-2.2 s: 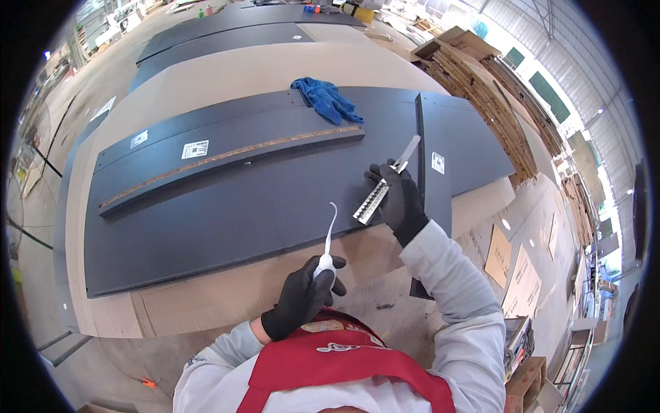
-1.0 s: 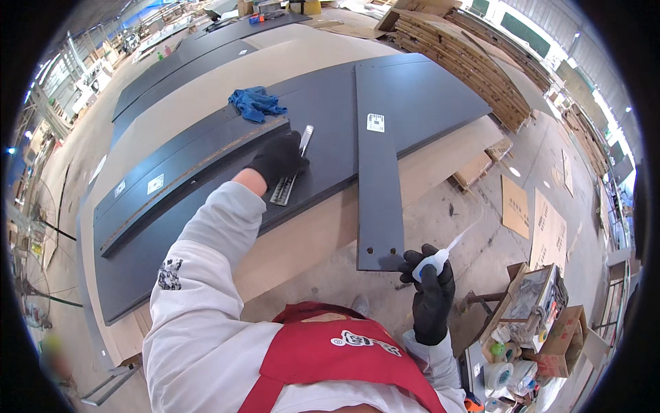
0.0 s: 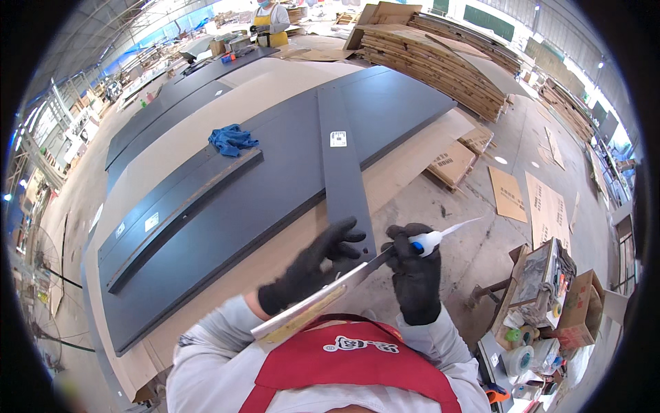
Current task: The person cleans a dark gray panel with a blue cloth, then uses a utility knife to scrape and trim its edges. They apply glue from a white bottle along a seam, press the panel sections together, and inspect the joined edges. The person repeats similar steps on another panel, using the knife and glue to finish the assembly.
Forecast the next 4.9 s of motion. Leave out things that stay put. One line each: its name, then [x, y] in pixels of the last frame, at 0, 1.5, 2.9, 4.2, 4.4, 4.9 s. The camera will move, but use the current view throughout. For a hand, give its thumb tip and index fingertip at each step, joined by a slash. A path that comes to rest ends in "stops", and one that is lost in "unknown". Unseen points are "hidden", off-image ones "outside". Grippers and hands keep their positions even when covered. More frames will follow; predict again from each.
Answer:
silver utility knife: [328, 292] [269, 265] [323, 305] [335, 298] stops
white glue bottle with long nozzle: [427, 243] [419, 271] [402, 272] [403, 296] [394, 291] [387, 292]
left hand: [353, 274]/[352, 222] [320, 249]/[311, 240] [324, 281]/[327, 264] [341, 287]/[341, 267] stops
right hand: [398, 239]/[408, 230] [399, 270]/[401, 255] [385, 272]/[382, 259] [390, 307]/[401, 290] [382, 302]/[391, 283] [375, 302]/[385, 282]

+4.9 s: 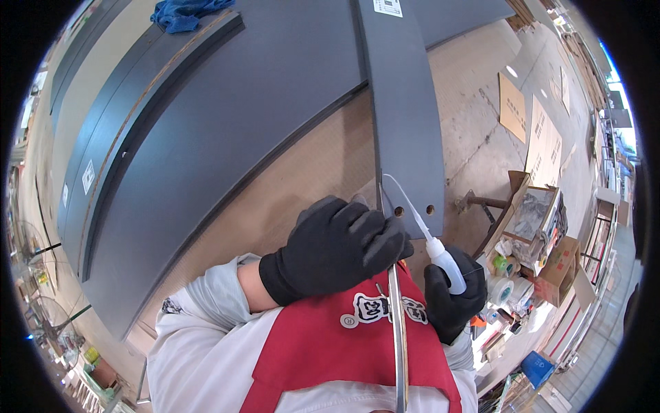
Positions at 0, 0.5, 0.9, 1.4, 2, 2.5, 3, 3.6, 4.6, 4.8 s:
silver utility knife: [397, 296] [396, 296] [396, 295] [395, 295] [394, 296] [389, 296] [377, 297] [358, 300] [384, 304] [385, 303]
white glue bottle with long nozzle: [443, 262] [439, 264] [437, 267] [437, 269] [435, 271] [432, 273] [453, 239] [445, 233] [441, 263] [434, 267]
left hand: [384, 247]/[389, 231] [391, 250]/[391, 231] [394, 251]/[390, 232] [384, 248]/[393, 227] [383, 250]/[390, 230] [384, 248]/[388, 229] [379, 255]/[380, 232] [376, 272]/[378, 241] [377, 258]/[377, 246] [371, 251]/[375, 238]
right hand: [424, 268]/[444, 249] [416, 274]/[433, 256] [414, 275]/[436, 257] [414, 276]/[432, 260] [412, 281]/[431, 264] [411, 282]/[430, 263] [441, 249]/[450, 226] [442, 241]/[442, 216] [421, 267]/[440, 249] [413, 273]/[436, 252]

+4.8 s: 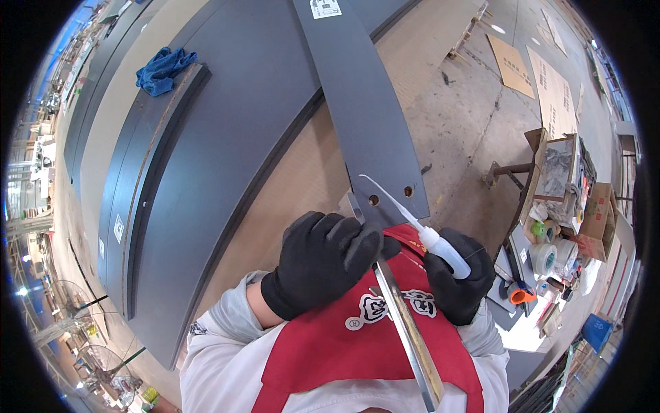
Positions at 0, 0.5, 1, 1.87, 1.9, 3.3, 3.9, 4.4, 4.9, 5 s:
silver utility knife: [393, 294] [395, 296] [396, 295] [392, 297] [392, 297] [377, 303] [380, 304] [379, 305] stops
white glue bottle with long nozzle: [441, 249] [430, 254] [430, 256] [430, 268] [430, 268] [423, 273] stops
left hand: [371, 246]/[369, 231] [377, 252]/[371, 230] [374, 252]/[373, 226] [377, 250]/[371, 229] [378, 252]/[371, 229] [379, 259]/[368, 241] stops
right hand: [422, 259]/[439, 233] [412, 265]/[431, 236] [410, 269]/[430, 237] [411, 280]/[427, 253] [411, 281]/[427, 255] [406, 284]/[425, 258] stops

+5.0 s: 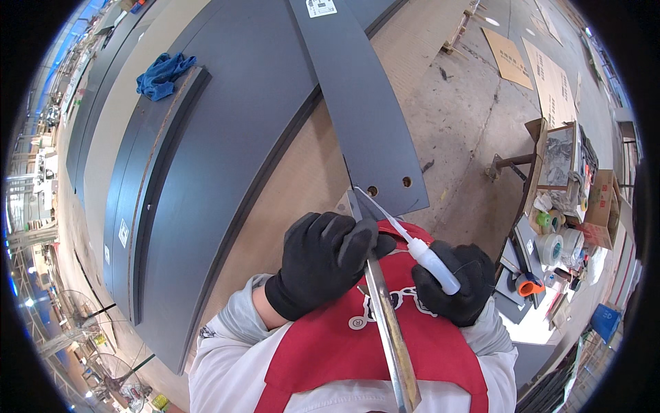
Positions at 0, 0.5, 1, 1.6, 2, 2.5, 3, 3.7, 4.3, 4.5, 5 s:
silver utility knife: [383, 295] [366, 301] [361, 303] [376, 303] [376, 303] [378, 303] [378, 304] [378, 305] [376, 304] [368, 305] [352, 310]
white glue bottle with long nozzle: [431, 263] [432, 216] [431, 217] [439, 227] [442, 269] [435, 271] [431, 268] [429, 273] [432, 272] [446, 260] [439, 220]
left hand: [383, 250]/[370, 230] [381, 261]/[365, 244] [382, 267]/[368, 248] [381, 264]/[373, 244] [382, 263]/[372, 245] [383, 264]/[372, 246] [385, 264]/[375, 245] [384, 264]/[374, 244] [383, 264]/[373, 245] [382, 266]/[372, 247] [375, 279]/[364, 261]
right hand: [414, 276]/[430, 249] [428, 228]/[426, 201] [428, 229]/[426, 202] [427, 242]/[434, 214] [421, 281]/[437, 252] [424, 282]/[432, 259] [417, 278]/[430, 254] [417, 285]/[432, 264] [418, 285]/[428, 260] [419, 274]/[438, 245] [434, 230]/[433, 203]

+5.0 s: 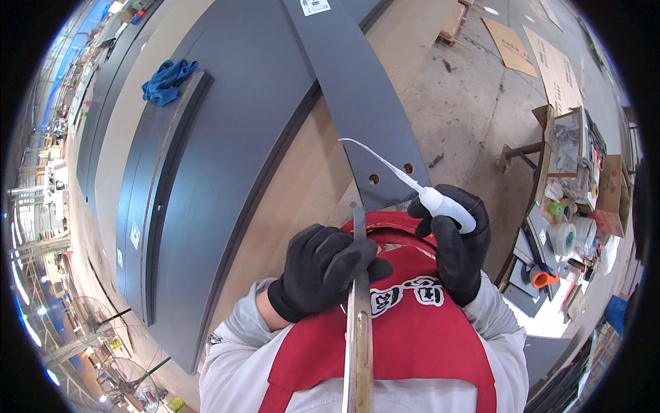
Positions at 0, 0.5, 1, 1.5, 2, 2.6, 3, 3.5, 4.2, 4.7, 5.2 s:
white glue bottle with long nozzle: [444, 206] [449, 217] [455, 263] [445, 264] [441, 267] [437, 271] [442, 270] [443, 278] [440, 279] [433, 276] [433, 277]
right hand: [440, 217]/[437, 189] [431, 235]/[442, 202] [440, 274]/[445, 256] [427, 277]/[441, 249] [432, 276]/[439, 255] [428, 281]/[441, 256] [423, 283]/[440, 254] [427, 289]/[439, 262] [423, 291]/[440, 262] [418, 285]/[433, 261] [418, 287]/[436, 260]

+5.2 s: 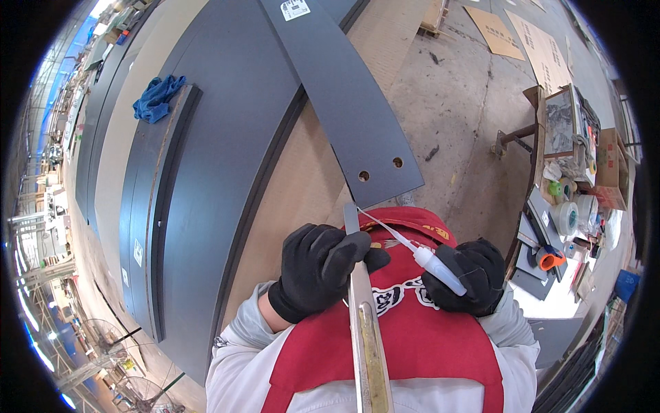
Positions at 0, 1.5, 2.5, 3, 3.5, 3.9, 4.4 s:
silver utility knife: [362, 299] [204, 170] stops
white glue bottle with long nozzle: [437, 268] [260, 29] [263, 42] [259, 45] [260, 52] stops
narrow dark gray panel with two holes: [336, 72] [321, 64] [322, 79] [319, 83] [306, 90] [319, 85] [315, 75]
left hand: [382, 262]/[366, 241] [325, 217]/[345, 190] [352, 152]/[397, 126] [360, 165]/[400, 131] [368, 179]/[410, 138] [350, 167]/[404, 130] [329, 157]/[396, 129]
right hand: [424, 280]/[438, 251] [261, 41]/[258, 33] [267, 60]/[263, 47] [267, 60]/[271, 50] [262, 60]/[255, 49] [264, 51]/[252, 22] [383, 73]/[383, 35]

